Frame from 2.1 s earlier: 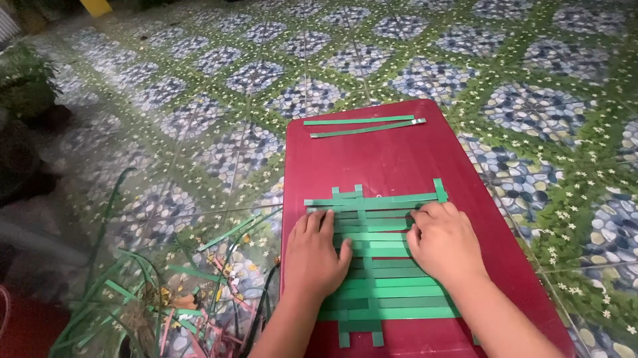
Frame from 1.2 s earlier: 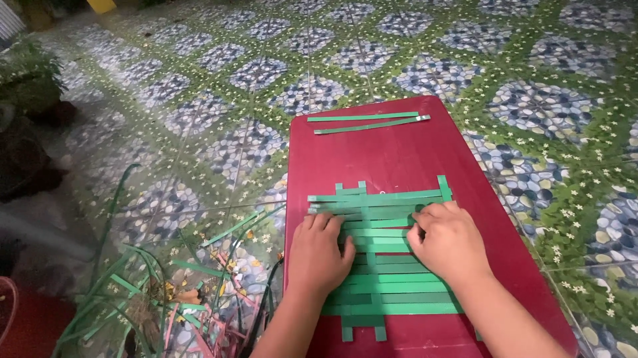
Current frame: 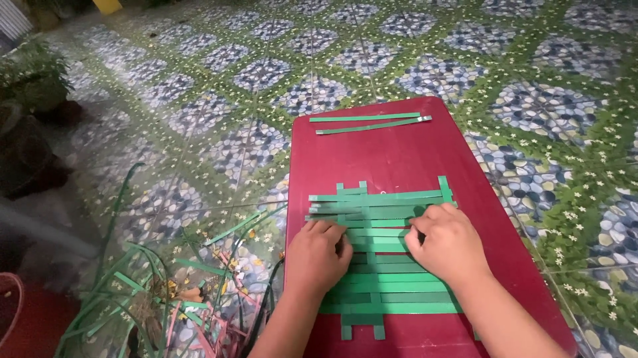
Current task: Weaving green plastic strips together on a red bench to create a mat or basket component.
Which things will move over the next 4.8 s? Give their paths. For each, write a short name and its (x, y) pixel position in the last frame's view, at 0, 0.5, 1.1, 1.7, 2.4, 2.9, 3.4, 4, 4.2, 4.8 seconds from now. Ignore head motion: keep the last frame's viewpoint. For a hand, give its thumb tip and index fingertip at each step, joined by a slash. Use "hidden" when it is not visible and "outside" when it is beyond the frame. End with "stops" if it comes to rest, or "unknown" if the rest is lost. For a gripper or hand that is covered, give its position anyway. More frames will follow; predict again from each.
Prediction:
left hand: (343, 241)/(344, 231) (359, 264)/(341, 230) (356, 263)/(339, 232) (361, 269)/(340, 231) (357, 266)/(339, 234) (357, 272)/(343, 247) (356, 274)/(342, 244) (359, 273)/(344, 243) (358, 272)/(343, 242) (367, 285)/(353, 251)
right hand: (415, 228)/(413, 229) (412, 230)/(411, 222) (410, 230)/(406, 221) (407, 235)/(403, 234) (408, 234)/(404, 230) (407, 244)/(406, 240) (409, 249)/(404, 241) (407, 249)/(402, 240) (409, 249)/(402, 240) (409, 262)/(405, 249)

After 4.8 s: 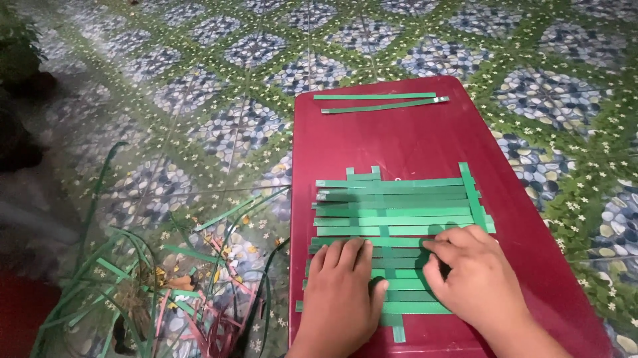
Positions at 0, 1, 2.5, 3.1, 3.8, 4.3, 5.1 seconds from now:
left hand: (386, 284)/(370, 246) (388, 283)/(371, 241) (390, 288)/(379, 251) (393, 299)/(383, 267) (396, 301)/(383, 261) (395, 301)/(387, 260) (383, 301)/(375, 278)
right hand: (431, 257)/(426, 243) (429, 258)/(428, 241) (421, 277)/(425, 253) (425, 280)/(423, 262) (423, 282)/(423, 258) (426, 282)/(425, 258) (427, 296)/(424, 281)

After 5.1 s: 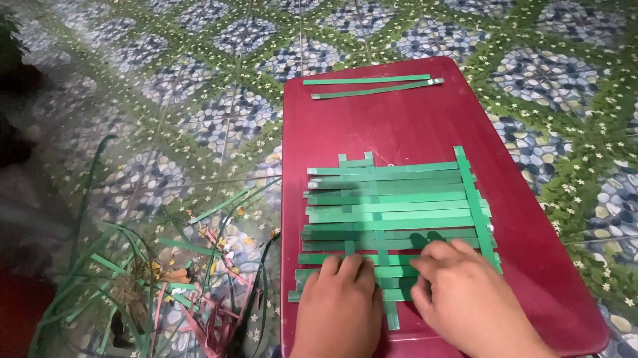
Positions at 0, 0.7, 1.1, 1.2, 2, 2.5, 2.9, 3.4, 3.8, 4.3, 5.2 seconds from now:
left hand: (375, 289)/(367, 265) (370, 285)/(368, 258) (371, 282)/(369, 257) (377, 296)/(373, 264) (374, 300)/(373, 279) (376, 304)/(374, 274) (377, 302)/(376, 275) (379, 306)/(376, 274) (380, 302)/(377, 275) (373, 306)/(370, 294) (380, 310)/(372, 296)
right hand: (420, 282)/(417, 267) (421, 278)/(415, 262) (421, 277)/(417, 260) (422, 279)/(415, 259) (419, 294)/(415, 279) (419, 295)/(414, 275) (417, 296)/(419, 287) (417, 297)/(424, 293) (417, 297)/(422, 286) (420, 308)/(425, 304) (416, 315)/(421, 299)

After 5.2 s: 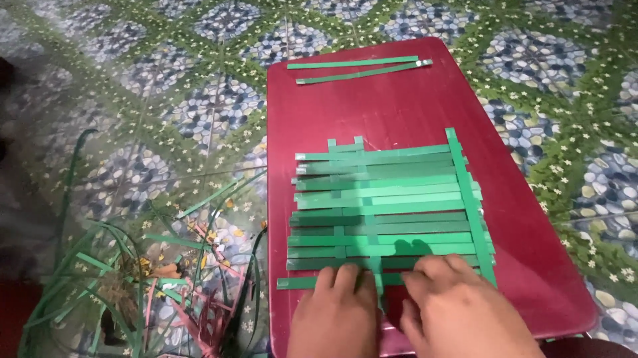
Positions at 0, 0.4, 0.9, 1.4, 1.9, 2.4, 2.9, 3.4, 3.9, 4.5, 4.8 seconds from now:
left hand: (369, 301)/(362, 287) (431, 340)/(415, 279) (444, 337)/(421, 280) (452, 340)/(431, 280) (453, 340)/(434, 279) (455, 338)/(434, 278) (454, 337)/(437, 277) (457, 336)/(442, 276) (388, 292)/(359, 238) (395, 298)/(373, 236) (393, 297)/(370, 235)
right hand: (406, 304)/(410, 288) (532, 287)/(518, 253) (489, 300)/(489, 231) (487, 299)/(486, 231) (492, 300)/(481, 233) (491, 299)/(486, 225) (493, 301)/(487, 224) (491, 300)/(483, 225) (494, 300)/(485, 224) (399, 319)/(398, 263) (402, 317)/(402, 261)

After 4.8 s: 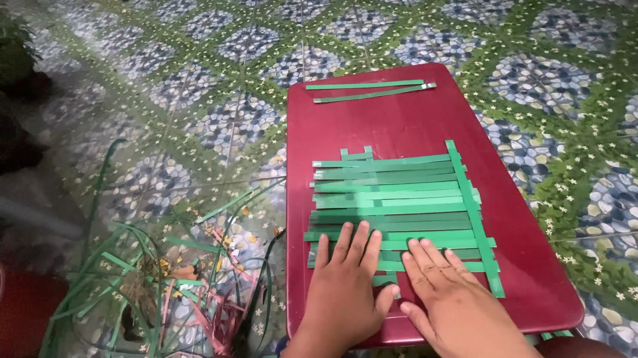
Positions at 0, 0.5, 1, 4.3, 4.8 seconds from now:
woven mat of green plastic strips: (396, 213) (396, 213) (396, 214) (401, 235) (405, 249)
left hand: (397, 287)/(378, 233) (395, 290)/(363, 238) (386, 297)/(353, 246) (372, 174)/(367, 168) (363, 176)/(360, 179)

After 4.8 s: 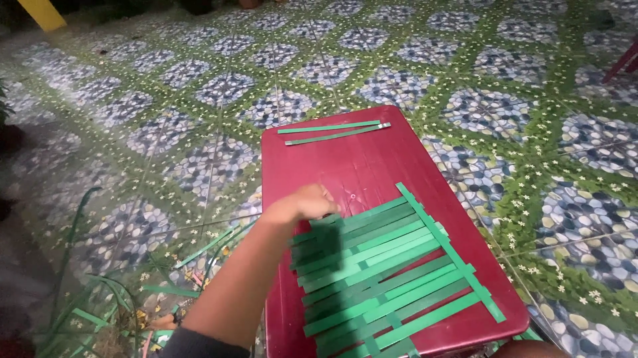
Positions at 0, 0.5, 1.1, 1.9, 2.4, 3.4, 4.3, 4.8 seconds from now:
woven mat of green plastic strips: (377, 274) (383, 288) (345, 227) (344, 217) (346, 223) (348, 214) (346, 206) (351, 187)
left hand: (333, 209)/(331, 212) (315, 243)/(322, 243) (266, 241)/(272, 235) (272, 245)/(277, 229) (274, 246)/(278, 231) (276, 240)/(280, 226) (273, 239)/(278, 224) (268, 233)/(269, 219)

